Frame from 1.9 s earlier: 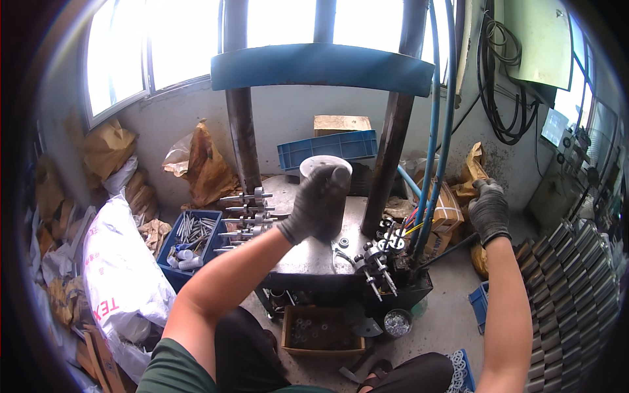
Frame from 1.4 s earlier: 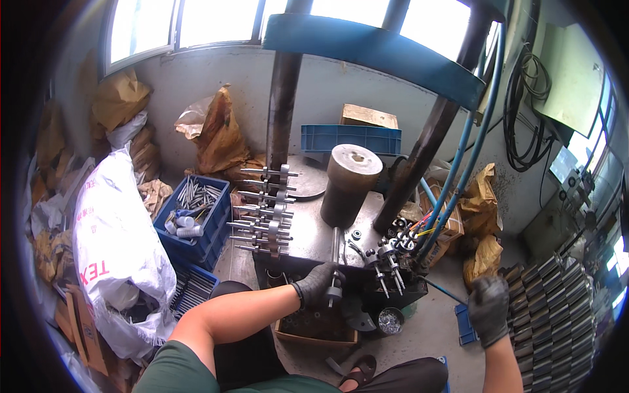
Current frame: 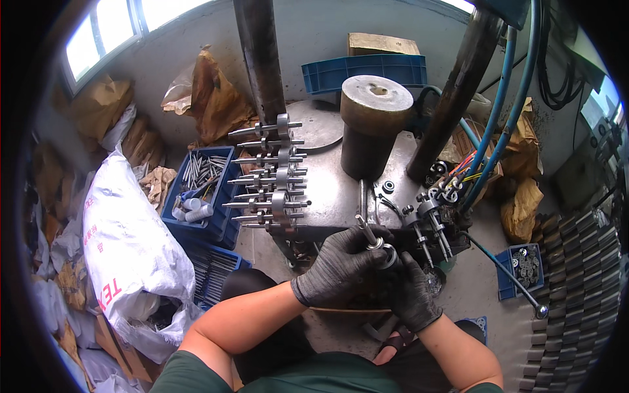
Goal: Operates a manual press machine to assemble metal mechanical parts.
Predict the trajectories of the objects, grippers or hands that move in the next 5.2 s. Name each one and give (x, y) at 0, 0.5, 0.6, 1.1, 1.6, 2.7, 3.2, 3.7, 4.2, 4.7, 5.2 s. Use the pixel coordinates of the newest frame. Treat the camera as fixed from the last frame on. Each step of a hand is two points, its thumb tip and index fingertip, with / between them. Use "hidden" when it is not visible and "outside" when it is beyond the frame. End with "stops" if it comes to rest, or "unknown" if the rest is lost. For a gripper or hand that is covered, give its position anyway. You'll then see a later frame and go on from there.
steel shaft with fitted rotor: (379, 249) (370, 252) (369, 255) (260, 149) (259, 147) (271, 149) (282, 149) (259, 138) (268, 140) stops
left hand: (385, 255)/(388, 237) (361, 244)/(366, 234) (355, 245)/(359, 238) (251, 136)/(259, 134) (247, 139)/(244, 132) (283, 159)/(270, 143) (288, 165)/(277, 147) (273, 153)/(254, 140) (287, 155)/(270, 136) (194, 212)/(190, 205) (226, 290)/(221, 289)
right hand: (407, 252)/(381, 255) (398, 257)/(384, 256) (397, 258)/(382, 257) (390, 276)/(383, 266) (405, 272)/(397, 261) (405, 288)/(393, 277) (404, 284)/(393, 274) (396, 285)/(385, 277) (399, 285)/(390, 273) (415, 302)/(407, 287) (408, 308)/(407, 304)

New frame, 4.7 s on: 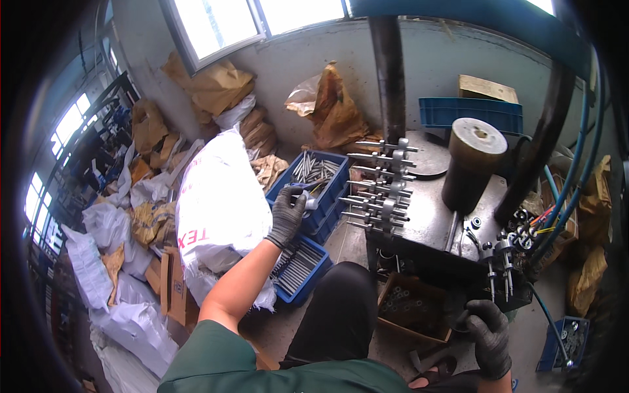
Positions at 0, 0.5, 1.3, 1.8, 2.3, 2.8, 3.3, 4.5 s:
steel shaft: hidden hidden hidden hidden (298, 251) (445, 224) (452, 212) (456, 217)
left hand: (305, 198)/(303, 192) (300, 279)/(296, 277) (286, 287)/(283, 282) (281, 283)/(280, 279) (296, 252)/(294, 246) (445, 220)/(448, 213) (451, 221)/(448, 211) (451, 226)/(450, 220)
right hand: (470, 320)/(468, 306) (459, 338)/(459, 334) (466, 343)/(466, 340) (455, 336)/(455, 327) (456, 336)/(457, 327) (456, 342)/(456, 335) (431, 347)/(432, 338) unknown

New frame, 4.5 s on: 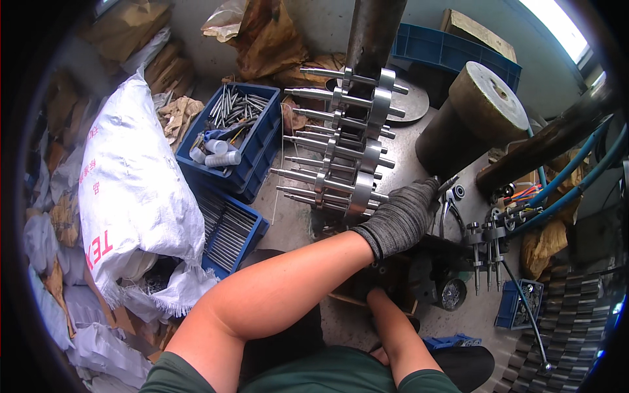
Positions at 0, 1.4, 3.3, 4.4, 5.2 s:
steel shaft: (441, 190) (481, 291) (496, 360) hidden (481, 357)
left hand: (435, 203)/(432, 191) (464, 317)/(468, 298) (416, 185)/(410, 173) (415, 166)/(403, 158) (412, 165)/(402, 158)

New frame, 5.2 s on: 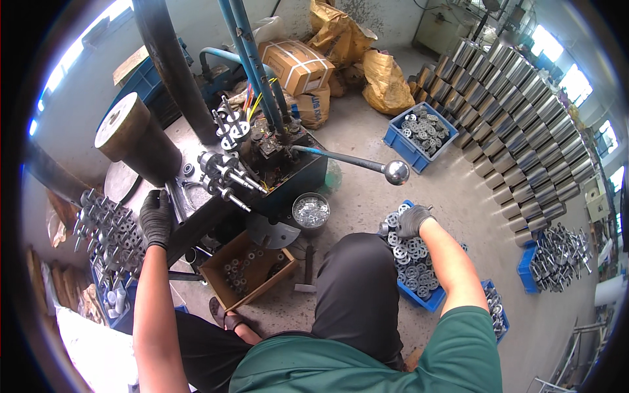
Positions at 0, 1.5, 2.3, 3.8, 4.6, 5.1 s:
dark steel pressing sleeve: (176, 201) (176, 201) (176, 201) (183, 195) (65, 121) (96, 65)
blue press lever with ball knob: (349, 159) (349, 159) (349, 159) (349, 159) (309, 117) (312, 118)
steel shaft: (422, 211) hidden (224, 223) (224, 222) (90, 121) (114, 101)
round slotted metal rotor: hidden (266, 230) (125, 108) (111, 118) stops
small metal washer: hidden hidden (227, 226) (212, 209) (84, 121) (108, 92)
left hand: (163, 192)/(160, 193) (265, 274)/(265, 252) (246, 242)/(250, 237) (225, 221)/(227, 216) (89, 116)/(79, 110) (110, 92)/(104, 85)
right hand: (401, 236)/(407, 228) (267, 265)/(256, 207) (115, 137)/(115, 102) (318, 132)/(310, 119) (289, 55)/(290, 27) (283, 60)/(295, 49)

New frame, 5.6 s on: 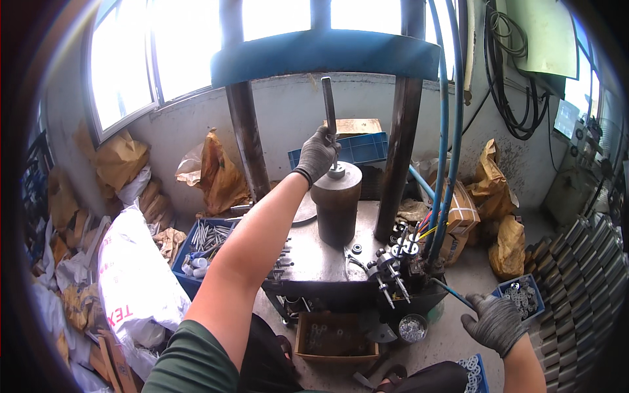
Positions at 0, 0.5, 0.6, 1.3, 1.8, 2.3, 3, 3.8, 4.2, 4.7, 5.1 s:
dark steel pressing sleeve: (329, 105) (335, 108) (334, 108) (338, 107) (338, 108) (334, 112) (338, 111) (336, 115) (337, 119) stops
blue press lever with ball knob: (455, 294) (449, 295) (449, 296) (449, 317) (449, 314) (450, 309) (453, 296) (451, 316) (454, 309) stops
left hand: (336, 145)/(333, 134) (340, 150)/(334, 139) (341, 149)/(334, 140) (340, 146)/(338, 150) (339, 146)/(339, 150) (339, 148)/(336, 151) (331, 141)/(333, 141) (337, 145)/(340, 145) stops
right hand: (467, 316)/(474, 296) (452, 326)/(456, 306) (456, 327)/(460, 308) (454, 351)/(460, 354) (456, 347)/(464, 352) (460, 345)/(463, 337) (468, 312)/(472, 300) (451, 355)/(459, 357) (464, 337)/(464, 329) (461, 352)/(460, 346) (464, 343)/(462, 337)

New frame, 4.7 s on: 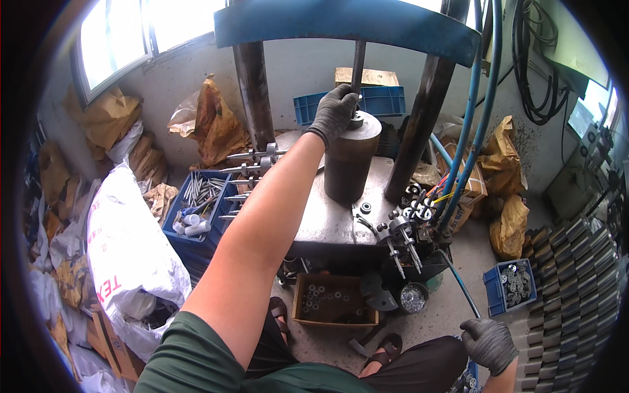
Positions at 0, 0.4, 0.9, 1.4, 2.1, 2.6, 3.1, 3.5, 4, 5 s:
dark steel pressing sleeve: (358, 65) (356, 66) (354, 65) (369, 92) (344, 228) (346, 223) stops
blue press lever with ball knob: (466, 293) (466, 288) (485, 234) (477, 227) (464, 271) (477, 281) stops
steel shaft: (354, 106) (353, 106) (351, 104) (346, 116) (344, 268) (358, 272) (359, 271) (356, 277) (338, 269) (250, 183)
round slotted metal rotor: (355, 121) (355, 121) (355, 121) (351, 193) (344, 271) (364, 289) (368, 284) (359, 289) (346, 282) (266, 180)
small metal washer: hidden hidden hidden (348, 112) (346, 254) (352, 262) (360, 273) (355, 278) (339, 272) (243, 184)
left hand: (356, 95)/(361, 94) (355, 96)/(359, 96) (356, 95)/(358, 94) (361, 114)/(359, 101) (348, 248)/(350, 249) (361, 265)/(367, 276) (364, 284)/(368, 262) (359, 286)/(362, 265) (344, 278)/(346, 262) (228, 189)/(234, 192)
right hand: (468, 334)/(468, 328) (474, 325)/(471, 318) (517, 177)/(517, 174) (504, 161)/(510, 169) (476, 279)/(483, 274) (388, 290)/(380, 285) (380, 290)/(368, 266) (377, 278)/(354, 275) (363, 286)/(351, 275) (369, 288)/(361, 278)

